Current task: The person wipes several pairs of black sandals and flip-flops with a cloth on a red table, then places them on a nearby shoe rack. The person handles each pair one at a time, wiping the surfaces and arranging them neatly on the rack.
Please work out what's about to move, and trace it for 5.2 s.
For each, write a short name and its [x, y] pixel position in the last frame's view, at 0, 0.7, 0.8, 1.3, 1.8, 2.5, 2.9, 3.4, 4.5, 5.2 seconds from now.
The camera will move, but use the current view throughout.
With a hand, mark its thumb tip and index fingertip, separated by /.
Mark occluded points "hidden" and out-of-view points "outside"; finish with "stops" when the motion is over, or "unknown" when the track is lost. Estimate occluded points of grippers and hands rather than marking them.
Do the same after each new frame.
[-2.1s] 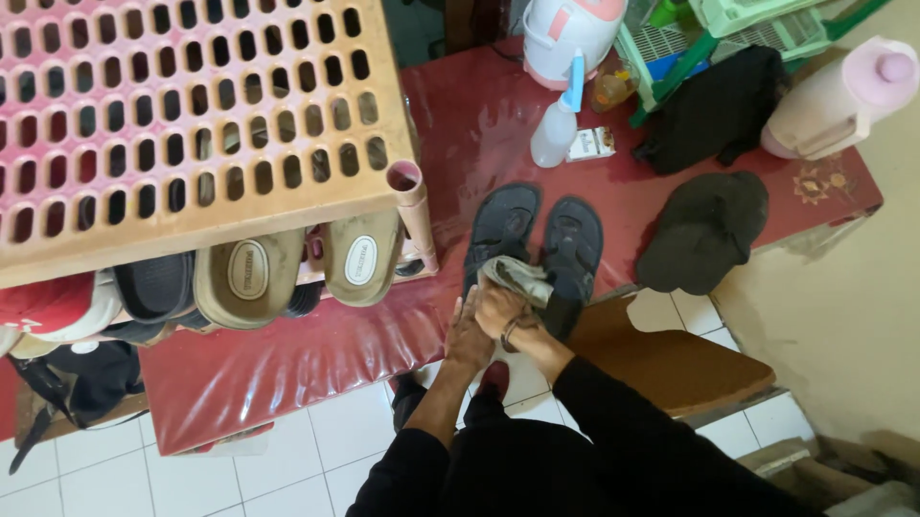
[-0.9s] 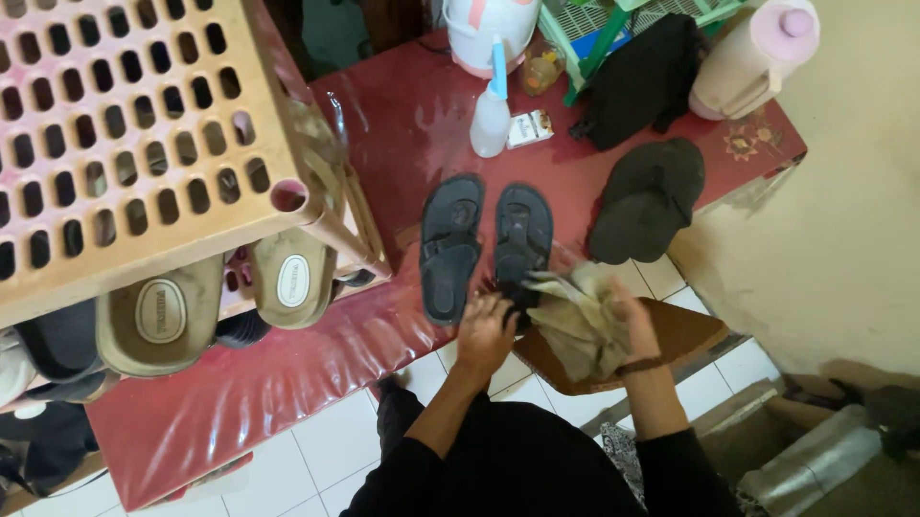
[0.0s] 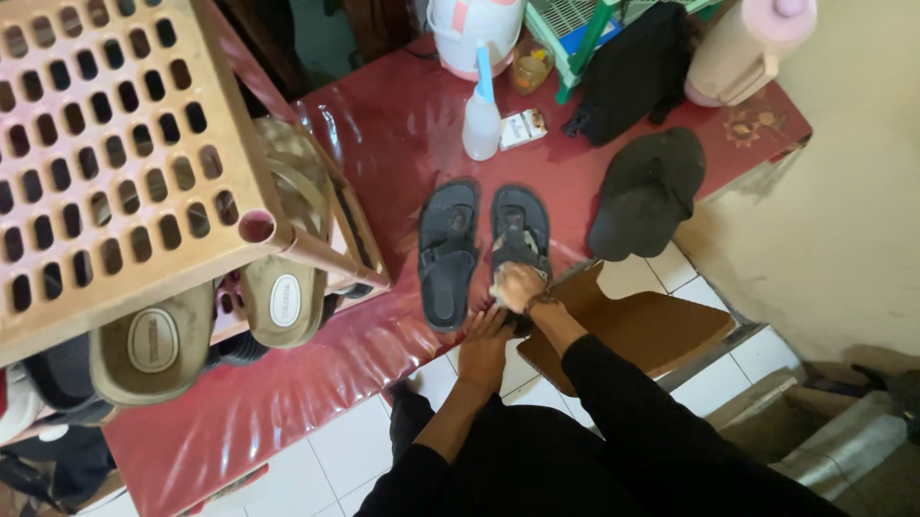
beige cleaning cloth: [517, 273] [506, 290] [521, 309] [531, 195] [542, 209] [470, 204] [545, 221] [575, 267] [557, 229] [557, 229]
black buckled sandal: [448, 254] [448, 254] [448, 254] [448, 254] [448, 254] [448, 254] [448, 254] [448, 254] [444, 228] [443, 232]
black buckled sandal: [519, 241] [518, 239] [519, 240] [510, 255] [516, 257] [514, 259] [512, 250] [517, 259] [505, 241] [504, 221]
left hand: [502, 341]/[512, 325] [507, 331]/[511, 319] [506, 334]/[507, 326] [514, 330]/[511, 318] [520, 331]/[514, 317] [518, 334]/[512, 320] [521, 331]/[514, 319] [478, 299]/[474, 294] [450, 258]/[452, 245] [398, 322]/[407, 310]
right hand: [495, 291]/[503, 284] [509, 286]/[513, 292] [530, 297]/[532, 306] [532, 238]/[527, 219] [552, 206]/[549, 198] [484, 211]/[474, 209] [542, 256]/[534, 236] [587, 276]/[589, 276] [481, 284]/[496, 270] [471, 248]/[477, 253]

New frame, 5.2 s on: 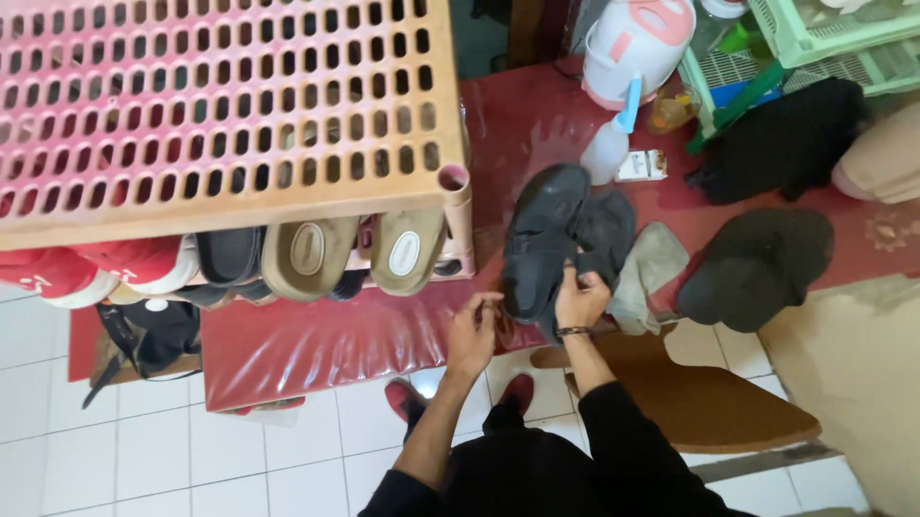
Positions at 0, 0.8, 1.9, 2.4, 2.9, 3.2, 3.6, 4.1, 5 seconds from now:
beige cleaning cloth: [647, 273] [647, 273] [647, 273] [611, 264] [628, 326] [668, 345] [654, 329] [671, 326] [735, 385]
black buckled sandal: [542, 240] [312, 73] [116, 91] stops
black buckled sandal: [601, 247] [340, 77] [84, 126] stops
black flip-flop: [793, 261] [793, 261] [793, 261] [793, 261] [793, 261] [793, 261] [793, 261] [793, 261] [779, 285]
left hand: [488, 306]/[498, 298] [159, 463]/[181, 466] [353, 463]/[373, 468] [592, 343]/[589, 338] [594, 285]/[619, 303] [650, 298]/[702, 312] [680, 315]/[646, 281] [649, 300]/[635, 281] [729, 277]/[702, 241]
right hand: [567, 261]/[570, 268] [153, 202]/[249, 327] [542, 385]/[558, 367] [613, 313]/[622, 291] [708, 333]/[686, 316] [790, 349]/[748, 324] [780, 340]/[739, 323] [791, 353]/[758, 326] [798, 324]/[834, 329]

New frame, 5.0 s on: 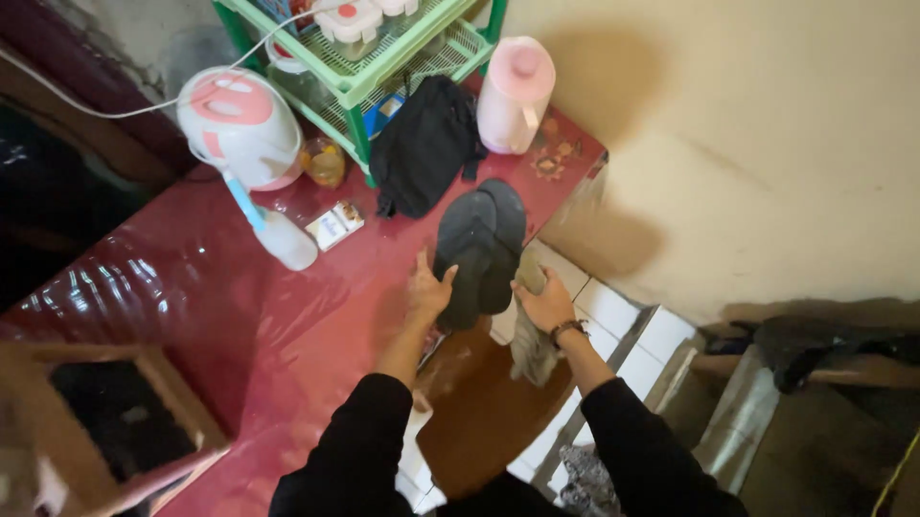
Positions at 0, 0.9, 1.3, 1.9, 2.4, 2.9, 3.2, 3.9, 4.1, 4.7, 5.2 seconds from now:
beige cleaning cloth: [532, 333] [478, 341] [408, 363] [306, 338] [310, 359] [300, 312] [294, 420] [295, 391] [288, 427] [303, 460] [302, 403]
black flip-flop: [464, 256] [337, 358] [286, 375] [284, 396] [284, 357] [296, 385] [290, 356] [285, 364] [280, 369] [294, 374] [286, 362]
black flip-flop: [502, 241] [444, 300] [369, 319] [376, 306] stops
left hand: [454, 268]/[420, 248] [316, 389]/[309, 387] [277, 414]/[265, 413] [334, 452]/[307, 429] [346, 446]/[317, 426] [327, 481]/[316, 451] [326, 484]/[322, 461] [318, 493]/[313, 456] [308, 494]/[310, 462] [322, 501]/[312, 465] [321, 499]/[312, 455]
right hand: [512, 283]/[543, 264] [466, 306]/[466, 309] [392, 341]/[396, 321] [280, 366]/[263, 336] [284, 383]/[256, 357] [296, 339]/[275, 306] [305, 451]/[281, 422] [281, 414]/[275, 390] [290, 461]/[276, 438] [316, 492]/[296, 464] [288, 414]/[285, 383]

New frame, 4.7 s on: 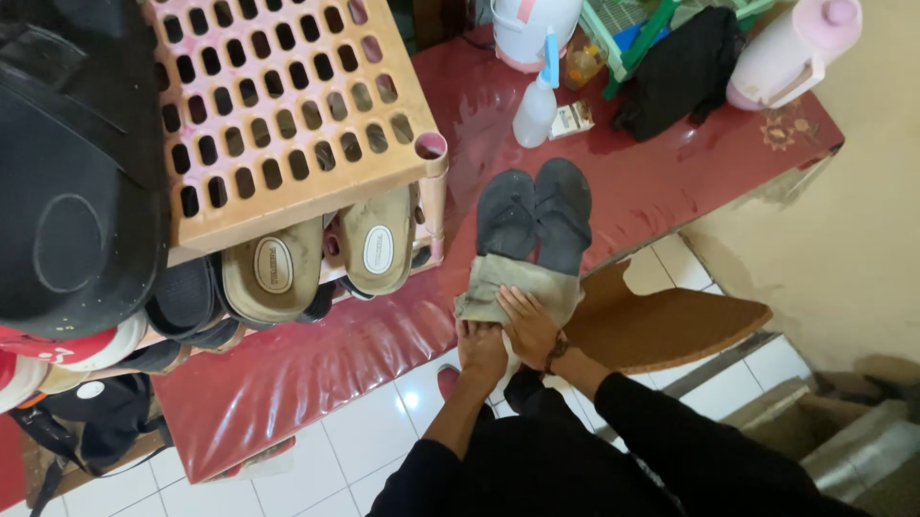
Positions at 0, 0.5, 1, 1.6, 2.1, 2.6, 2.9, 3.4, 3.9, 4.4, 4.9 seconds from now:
beige cleaning cloth: [517, 292] [512, 255] [517, 301] [564, 274] [562, 239] [572, 258] [562, 226] [628, 260] [588, 185] [604, 235] [584, 216]
black flip-flop: [561, 220] [561, 220] [561, 220] [565, 217] [564, 211] [567, 212] [565, 207] [572, 225] [565, 234] [572, 204] [568, 214]
left hand: [498, 341]/[494, 312] [497, 340]/[499, 303] [497, 335]/[497, 305] [562, 326]/[560, 303] [575, 325]/[561, 290] [574, 330]/[561, 296] [576, 322]/[564, 289] [592, 282]/[579, 260] [583, 298]/[573, 262] [588, 295]/[571, 263] [587, 300]/[578, 278]
right hand: [507, 327]/[499, 298] [494, 261]/[499, 235] [521, 316]/[517, 321] [562, 298]/[562, 269] [549, 236]/[558, 218] [570, 282]/[570, 247] [550, 227]/[554, 213] [666, 267]/[655, 260] [563, 177]/[564, 155] [590, 252]/[577, 231] [568, 194]/[571, 177]

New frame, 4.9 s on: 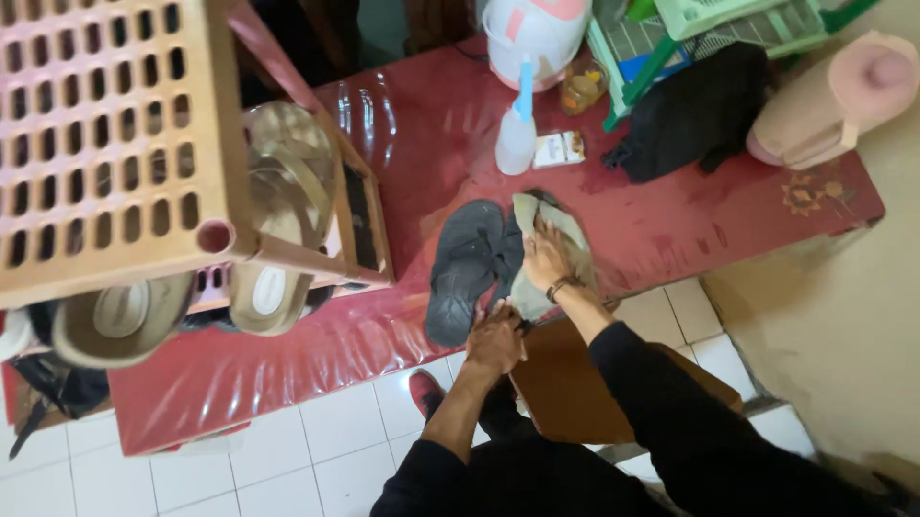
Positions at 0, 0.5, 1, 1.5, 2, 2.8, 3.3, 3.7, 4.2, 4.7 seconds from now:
beige cleaning cloth: [551, 254] [460, 284] [486, 225] [465, 272] [574, 272] [615, 232] [553, 235] [512, 313] [468, 247] [477, 282]
black flip-flop: [464, 271] [463, 240] [451, 269] [463, 245] [461, 267] [459, 263] [464, 270] [464, 270] [446, 298] [446, 280]
black flip-flop: [520, 256] [526, 258] [526, 258] [526, 258] [526, 258] [520, 262] [524, 289] [530, 260] stops
left hand: [523, 352]/[522, 324] [463, 350]/[458, 325] [464, 340]/[454, 314] [464, 338]/[452, 313] [471, 339]/[456, 314] [480, 312]/[470, 298] [507, 362]/[508, 331] [505, 372]/[504, 340] [453, 368]/[446, 339] [460, 366]/[444, 341]
right hand: [531, 232]/[540, 212] [424, 314]/[414, 298] [483, 213]/[489, 200] [462, 306]/[460, 275] [620, 252]/[601, 243] [532, 252]/[552, 230] [557, 261]/[571, 235] [507, 346]/[521, 311] [459, 276]/[441, 249] [489, 266]/[488, 255]

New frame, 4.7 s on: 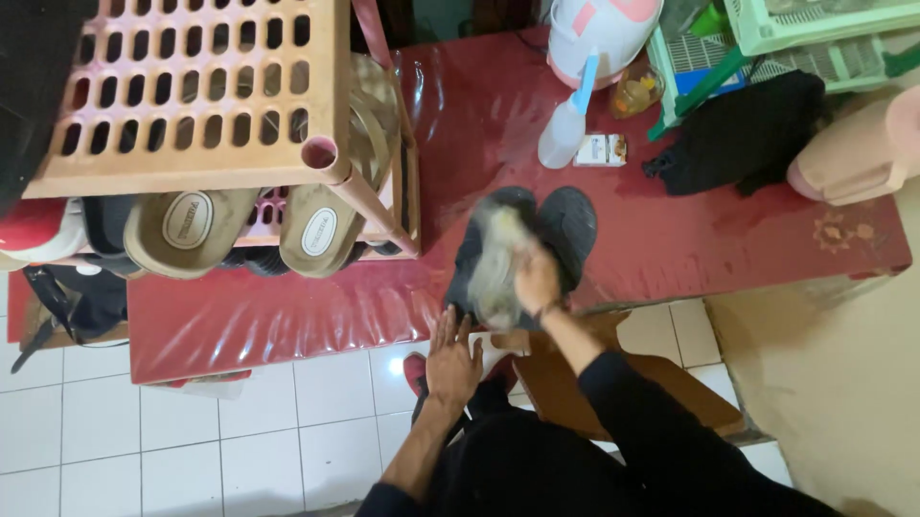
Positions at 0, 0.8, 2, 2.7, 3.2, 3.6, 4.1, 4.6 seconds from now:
beige cleaning cloth: [497, 267] [471, 307] [617, 246] stops
black flip-flop: [476, 256] [476, 256] [498, 241] [494, 268] [385, 154] [150, 12] outside outside
black flip-flop: [562, 241] [562, 241] [554, 249] [558, 255] [530, 60] [271, 42] [237, 29] [289, 31]
left hand: [477, 341]/[464, 315] [468, 361]/[460, 334] [491, 250]/[472, 229] [488, 293]/[477, 269] [189, 488]/outside outside outside outside
right hand: [519, 248]/[519, 237] [510, 307]/[508, 294] [527, 268]/[535, 261] [528, 284]/[534, 281] [420, 152]/[449, 179] outside outside outside

